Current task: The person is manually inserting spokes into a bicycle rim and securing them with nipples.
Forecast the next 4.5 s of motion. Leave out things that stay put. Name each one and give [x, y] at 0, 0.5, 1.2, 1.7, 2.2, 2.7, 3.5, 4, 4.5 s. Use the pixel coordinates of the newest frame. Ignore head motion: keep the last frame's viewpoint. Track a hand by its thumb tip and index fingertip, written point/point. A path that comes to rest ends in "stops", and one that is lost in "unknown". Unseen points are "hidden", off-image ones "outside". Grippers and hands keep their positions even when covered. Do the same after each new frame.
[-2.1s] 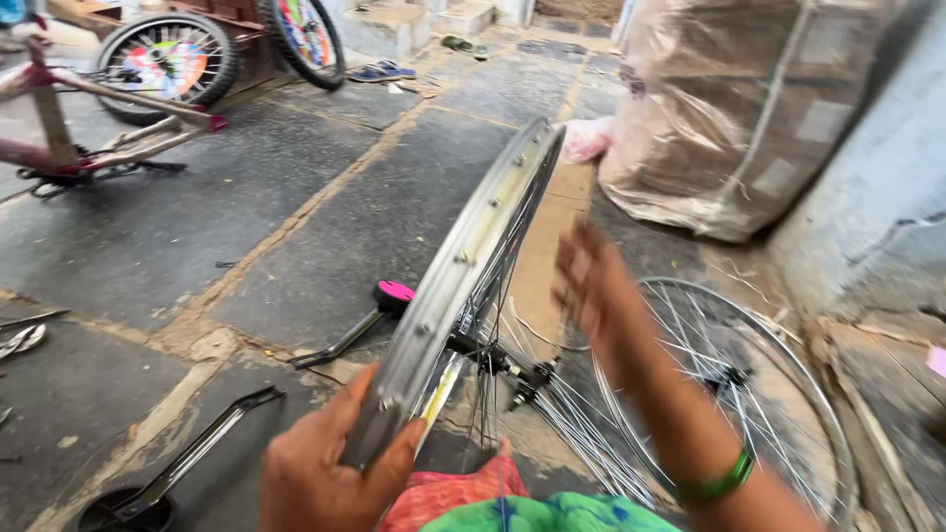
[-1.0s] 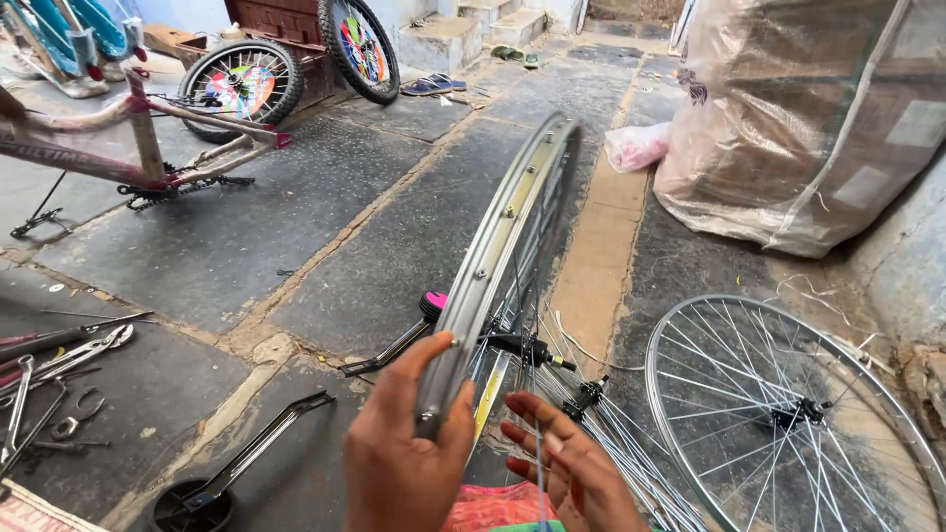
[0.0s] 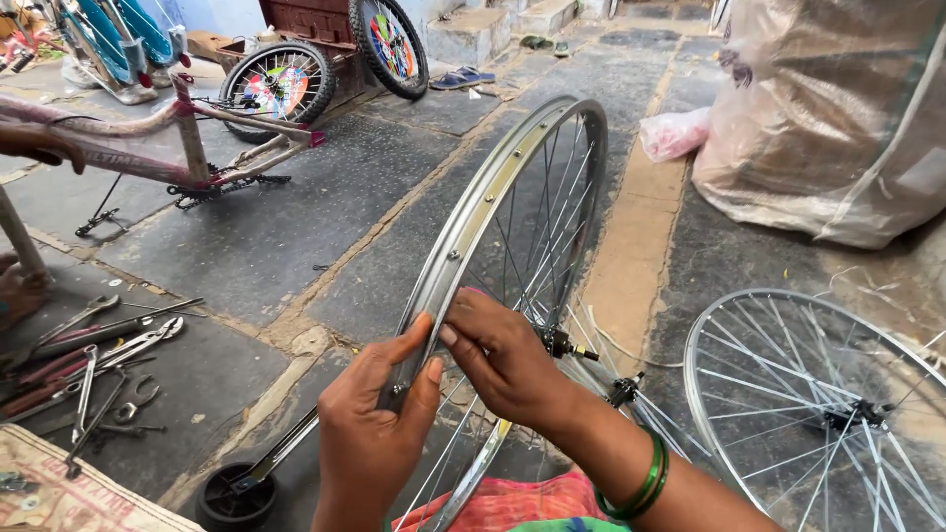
silver spoked bicycle wheel: [503, 303] [517, 308] [496, 317] [491, 319] [485, 322] [473, 323] [492, 327] [492, 327] [483, 323]
left hand: [436, 362]/[421, 317] [429, 422]/[400, 374] [422, 388]/[412, 368] [465, 425]/[471, 375] [466, 416]/[459, 389] [447, 393]/[440, 368] [453, 349]/[446, 333] [455, 347]/[446, 329] [454, 358]/[443, 341]
right hand: [446, 329]/[436, 328] [528, 427]/[539, 384] [524, 487]/[516, 462] [549, 415]/[509, 356] [463, 510]/[491, 440] [503, 409]/[512, 389] [472, 503]/[449, 503] [475, 499]/[468, 497] [482, 375]/[472, 373]

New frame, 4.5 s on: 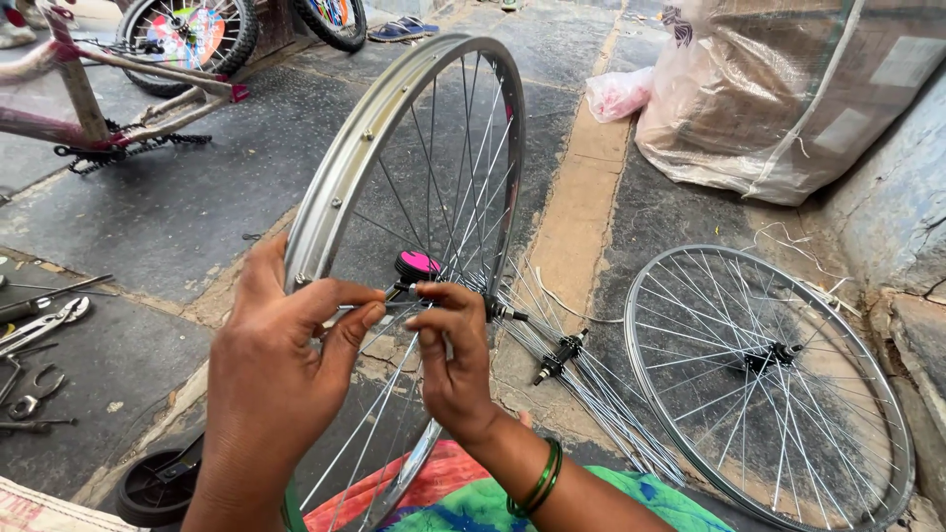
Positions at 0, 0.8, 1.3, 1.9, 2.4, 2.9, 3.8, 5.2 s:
silver spoked bicycle wheel: [417, 273] [405, 290] [422, 280] [432, 287] [449, 280] [479, 278] [453, 280] [456, 284]
left hand: [382, 310]/[370, 293] [334, 401]/[345, 391] [371, 400]/[398, 360] [369, 390]/[401, 344] [400, 387]/[429, 347] [433, 382]/[452, 339] [423, 348]/[453, 313] [421, 379]/[448, 341]
right hand: [418, 330]/[407, 328] [410, 366]/[404, 372] [426, 359]/[416, 355] [409, 444]/[389, 432] [407, 441]/[402, 412] [438, 438]/[428, 432] [419, 430]/[423, 397] unknown

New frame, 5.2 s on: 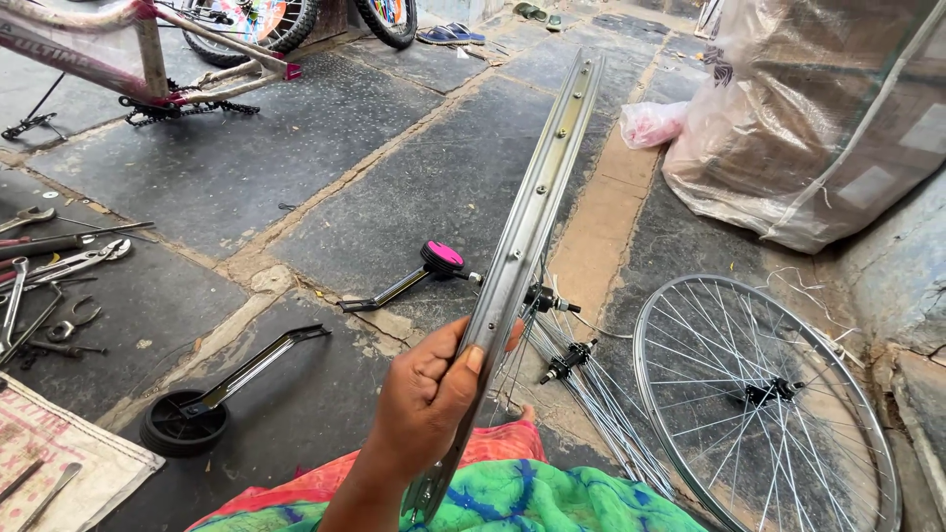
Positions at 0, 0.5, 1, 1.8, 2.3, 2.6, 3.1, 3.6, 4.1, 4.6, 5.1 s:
silver spoked bicycle wheel: [517, 273] [508, 274] [525, 281] [506, 266] [504, 261] [507, 267] [515, 271] [496, 271] [505, 265] [473, 268] [481, 255]
left hand: [478, 355]/[501, 325] [472, 359]/[499, 328] [485, 368]/[510, 336] [474, 374]/[494, 348] [472, 373]/[491, 352] [482, 387]/[485, 376] [486, 395]/[476, 368] [481, 389]/[476, 361] [464, 389]/[470, 349] [444, 337]/[434, 316] [450, 321]/[445, 301]

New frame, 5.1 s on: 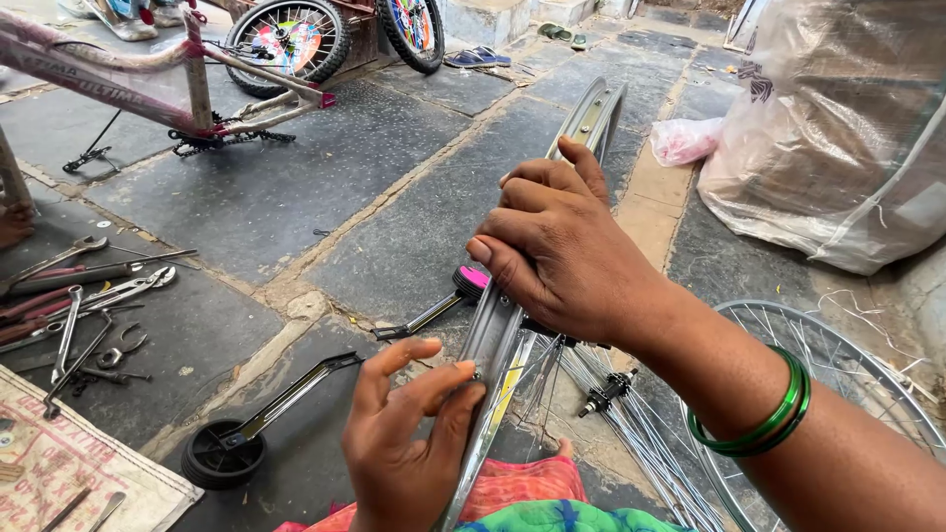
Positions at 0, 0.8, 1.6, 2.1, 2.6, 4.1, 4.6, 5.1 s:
silver spoked bicycle wheel: [506, 318] [530, 281] [531, 277] [525, 274] [548, 278] [538, 268] [551, 273] [548, 289]
left hand: [472, 388]/[466, 367] [475, 374]/[464, 353] [473, 378]/[463, 356] [461, 374]/[455, 349] [469, 380]/[473, 359] [466, 379]/[442, 368] [477, 375]/[445, 354] [471, 375]/[442, 335]
right hand: [479, 249]/[489, 253] [504, 371]/[481, 348] [473, 371]/[487, 354] [479, 369]/[479, 352] [492, 384]/[479, 339] [487, 379]/[508, 365] [502, 376]/[517, 368] [511, 364]/[501, 346]

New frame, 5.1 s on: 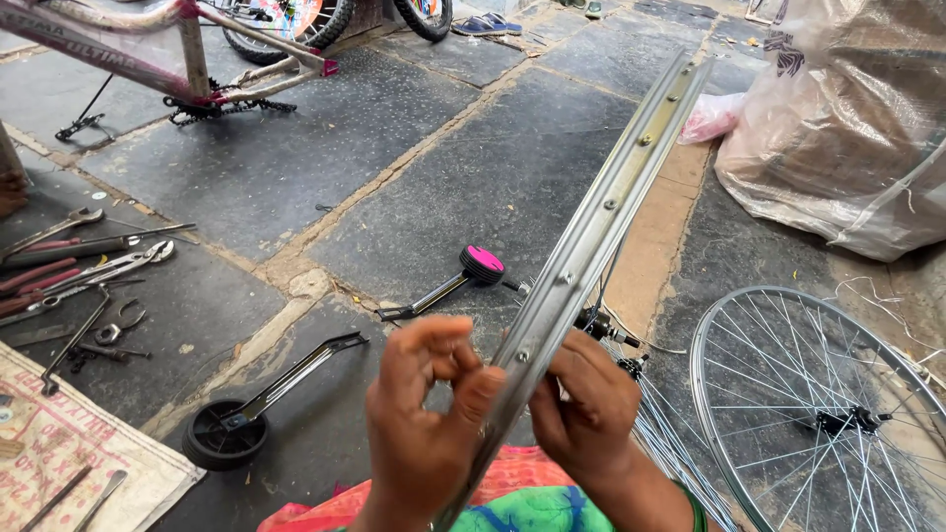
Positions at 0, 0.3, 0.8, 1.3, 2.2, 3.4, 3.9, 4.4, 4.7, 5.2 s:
silver spoked bicycle wheel: [576, 281] [569, 290] [554, 290] [549, 294] [564, 291] [535, 305] [534, 306] [535, 316] [545, 317] [557, 316]
left hand: [491, 372]/[459, 328] [442, 406]/[477, 351] [477, 432]/[502, 371] [483, 423]/[518, 395] [494, 426]/[525, 392] [499, 414]/[532, 381] [501, 406]/[527, 374] [505, 425]/[535, 389] [517, 423]/[539, 393] [531, 429]/[546, 399]
right hand: [532, 359]/[522, 340] [561, 319]/[558, 308] [558, 296]/[556, 283] [566, 289]/[556, 274] [493, 472]/[497, 451] unknown

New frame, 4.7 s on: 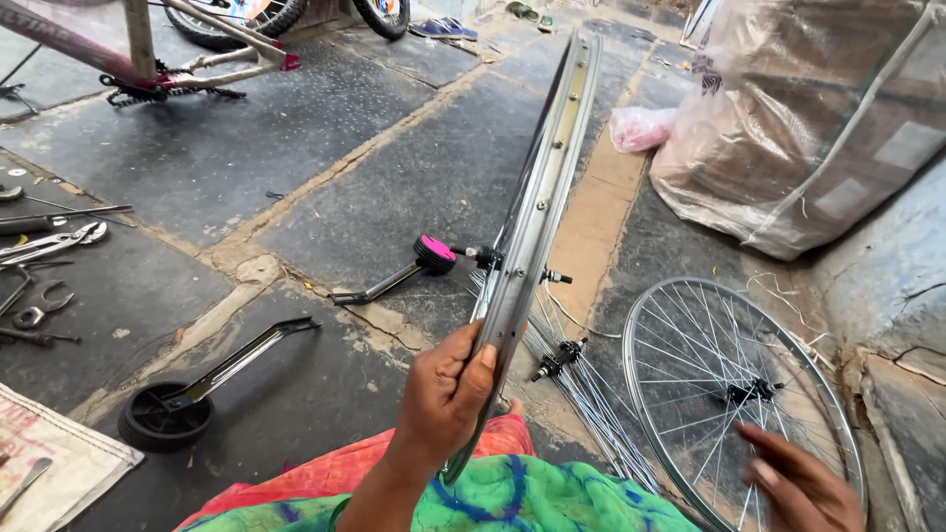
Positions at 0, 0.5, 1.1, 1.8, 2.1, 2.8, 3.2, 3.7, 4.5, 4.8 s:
silver spoked bicycle wheel: [517, 259] [528, 259] [515, 253] [523, 252] [520, 252] [508, 257] [518, 246] [512, 246] [517, 232] [525, 228]
left hand: [492, 348]/[510, 328] [503, 355]/[516, 334] [496, 355]/[508, 359] [506, 375]/[508, 343] [501, 379]/[494, 337] [468, 345]/[454, 300] [459, 327]/[453, 309] [459, 338]/[452, 314] [462, 340]/[459, 316] [475, 335]/[466, 309]
right hand: [765, 474]/[752, 448] [565, 362]/[529, 338] [508, 353]/[477, 315] [469, 380]/[442, 318] [466, 378]/[453, 321] [517, 365]/[506, 339] [496, 319]/[484, 294] [473, 335]/[463, 313] [499, 322]/[468, 301] [515, 321]/[468, 304]

